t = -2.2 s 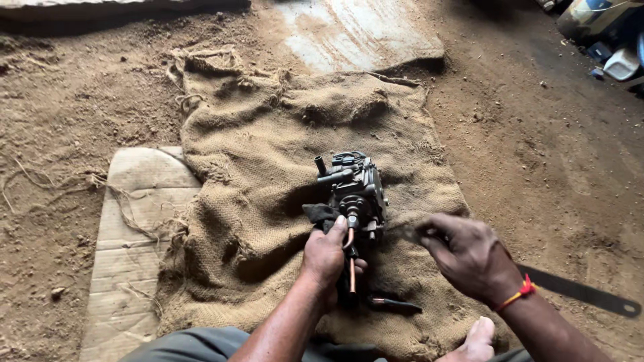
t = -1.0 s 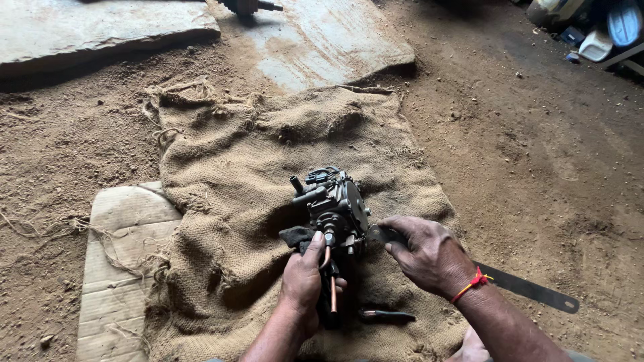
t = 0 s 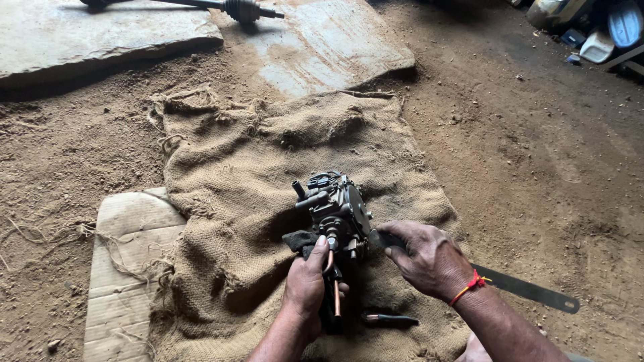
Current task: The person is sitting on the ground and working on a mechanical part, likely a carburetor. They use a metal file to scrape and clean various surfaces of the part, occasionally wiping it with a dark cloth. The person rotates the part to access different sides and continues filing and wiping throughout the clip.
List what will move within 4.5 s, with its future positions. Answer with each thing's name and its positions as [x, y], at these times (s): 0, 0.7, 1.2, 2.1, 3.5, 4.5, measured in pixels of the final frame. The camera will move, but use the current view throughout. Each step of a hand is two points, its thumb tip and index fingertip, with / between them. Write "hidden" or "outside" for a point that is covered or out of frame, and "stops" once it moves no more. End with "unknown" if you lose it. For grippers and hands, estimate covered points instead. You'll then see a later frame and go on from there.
long flat metal file blade: [476, 273] [455, 265] [442, 247] hidden hidden [454, 294]
left hand: [321, 236]/[335, 264] [324, 236]/[334, 263] [330, 237]/[336, 262] [324, 237]/[330, 259] [324, 236]/[331, 255] [333, 264]/[321, 281]
right hand: [389, 249]/[378, 227] [383, 237]/[372, 222] [363, 219]/[360, 214] [370, 231]/[356, 222] [378, 252]/[376, 249] [379, 250]/[375, 249]

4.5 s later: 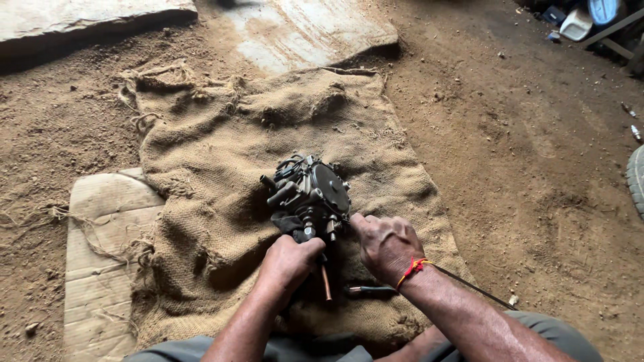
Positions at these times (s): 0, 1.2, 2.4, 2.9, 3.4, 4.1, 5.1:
metal carburetor-like part with copper tube: [312, 197] [294, 189] [304, 191] stops
long flat metal file blade: [438, 268] [451, 264] [420, 223] [434, 226] [424, 229] [455, 257] [455, 257]
short copper pipe with black sleeve: [371, 291] [371, 291] [371, 291] [371, 291] [371, 291] [363, 278] [360, 218]
dark cloth: [287, 223] [273, 230] [281, 234] [283, 232] [281, 234] stops
left hand: [320, 244]/[309, 261] [306, 238]/[314, 245] [313, 244]/[322, 251] stops
right hand: [365, 229]/[361, 228] [368, 225]/[367, 220] [358, 208]/[355, 212] [355, 204]/[357, 213] [356, 201]/[357, 208] [373, 274]/[372, 272] [353, 211]/[350, 218]

